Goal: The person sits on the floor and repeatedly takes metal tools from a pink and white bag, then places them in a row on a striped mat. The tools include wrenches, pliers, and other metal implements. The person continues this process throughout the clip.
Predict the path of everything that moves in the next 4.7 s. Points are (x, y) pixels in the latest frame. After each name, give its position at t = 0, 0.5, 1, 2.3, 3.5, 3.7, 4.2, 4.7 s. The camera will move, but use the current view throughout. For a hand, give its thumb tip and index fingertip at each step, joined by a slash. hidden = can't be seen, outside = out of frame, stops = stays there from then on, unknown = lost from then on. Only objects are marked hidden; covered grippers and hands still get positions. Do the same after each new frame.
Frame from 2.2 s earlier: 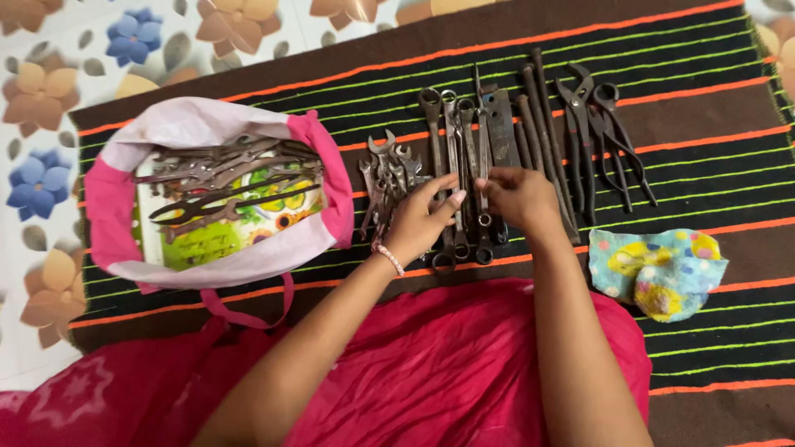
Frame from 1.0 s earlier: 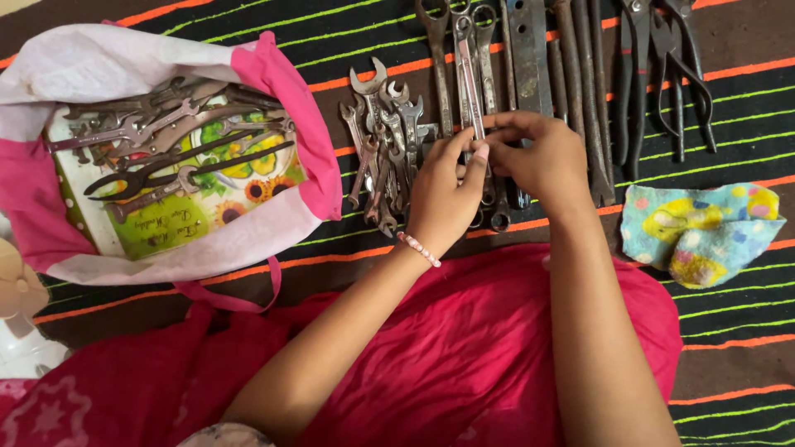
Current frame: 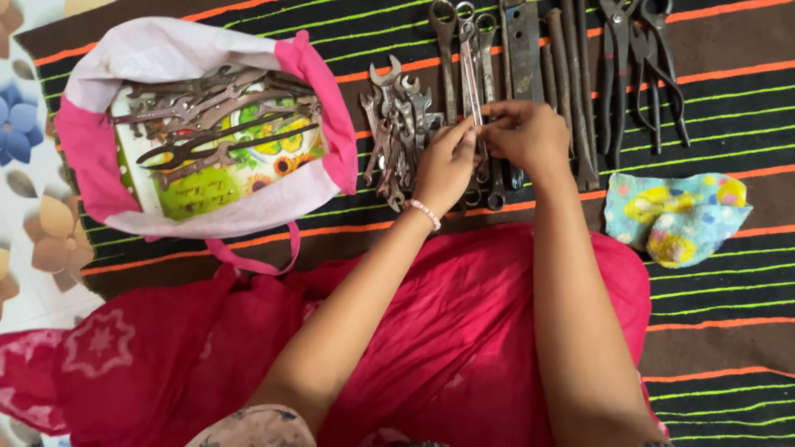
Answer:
small shiny open-end wrench: hidden hidden hidden hidden (288, 134) (301, 146) (347, 221) (376, 230)
left hand: (474, 136)/(476, 118) (448, 153)/(455, 151) (321, 211)/(338, 212) (258, 124)/(261, 119) (280, 133)/(283, 135) (287, 142)/(293, 140) (328, 218)/(333, 211) (355, 230)/(356, 221)
right hand: (480, 131)/(487, 113) (485, 117)/(485, 106) (443, 176)/(442, 164) (296, 127)/(287, 115) (297, 137)/(282, 125) (318, 155)/(306, 140) (363, 233)/(356, 219) (394, 240)/(384, 223)

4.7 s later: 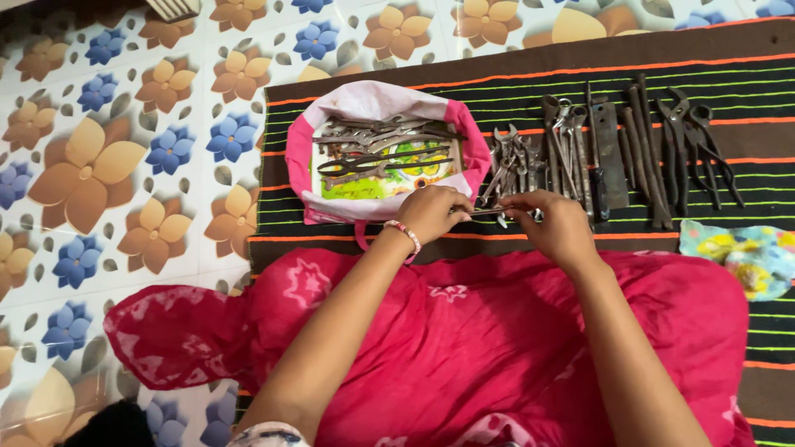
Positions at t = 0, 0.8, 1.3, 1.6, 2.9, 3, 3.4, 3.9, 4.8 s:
small shiny open-end wrench: (491, 211) (524, 175) (508, 170) (519, 167) hidden hidden (512, 174) stops
short dark metal chisel: (435, 129) (435, 129) (435, 129) (435, 129) (435, 129) (435, 129) (430, 121) (436, 126) (537, 183)
left hand: (468, 217)/(468, 213) (527, 188)/(517, 187) (513, 183)/(498, 180) (501, 186)/(490, 183) (410, 103)/(407, 102) (424, 99)/(424, 100) (419, 126)/(424, 115) (428, 134)/(430, 119) (527, 184)/(530, 173)
right hand: (510, 212)/(504, 198) (534, 169)/(537, 158) (521, 174)/(522, 161) (530, 176)/(528, 165) (459, 132)/(456, 123) (456, 125)/(452, 116) (437, 125)/(435, 113) (444, 125)/(444, 116) (552, 194)/(544, 177)

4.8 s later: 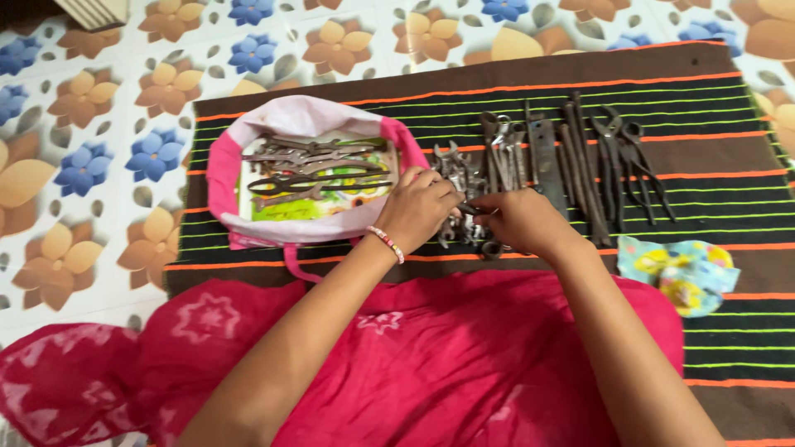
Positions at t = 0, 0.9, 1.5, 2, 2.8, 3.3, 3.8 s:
short dark metal chisel: (470, 209) (541, 178) (550, 147) (550, 147) hidden hidden hidden
left hand: (456, 212)/(459, 200) (535, 193)/(535, 168) (495, 182)/(494, 172) (299, 176)/(303, 164) (284, 168)/(285, 158) (298, 187)/(300, 184) (310, 187)/(304, 184)
right hand: (482, 221)/(474, 203) (544, 194)/(553, 184) (549, 176)/(551, 171) (482, 172)/(486, 166) (321, 181)/(324, 172) (311, 192)/(313, 185) (309, 193)/(313, 183)

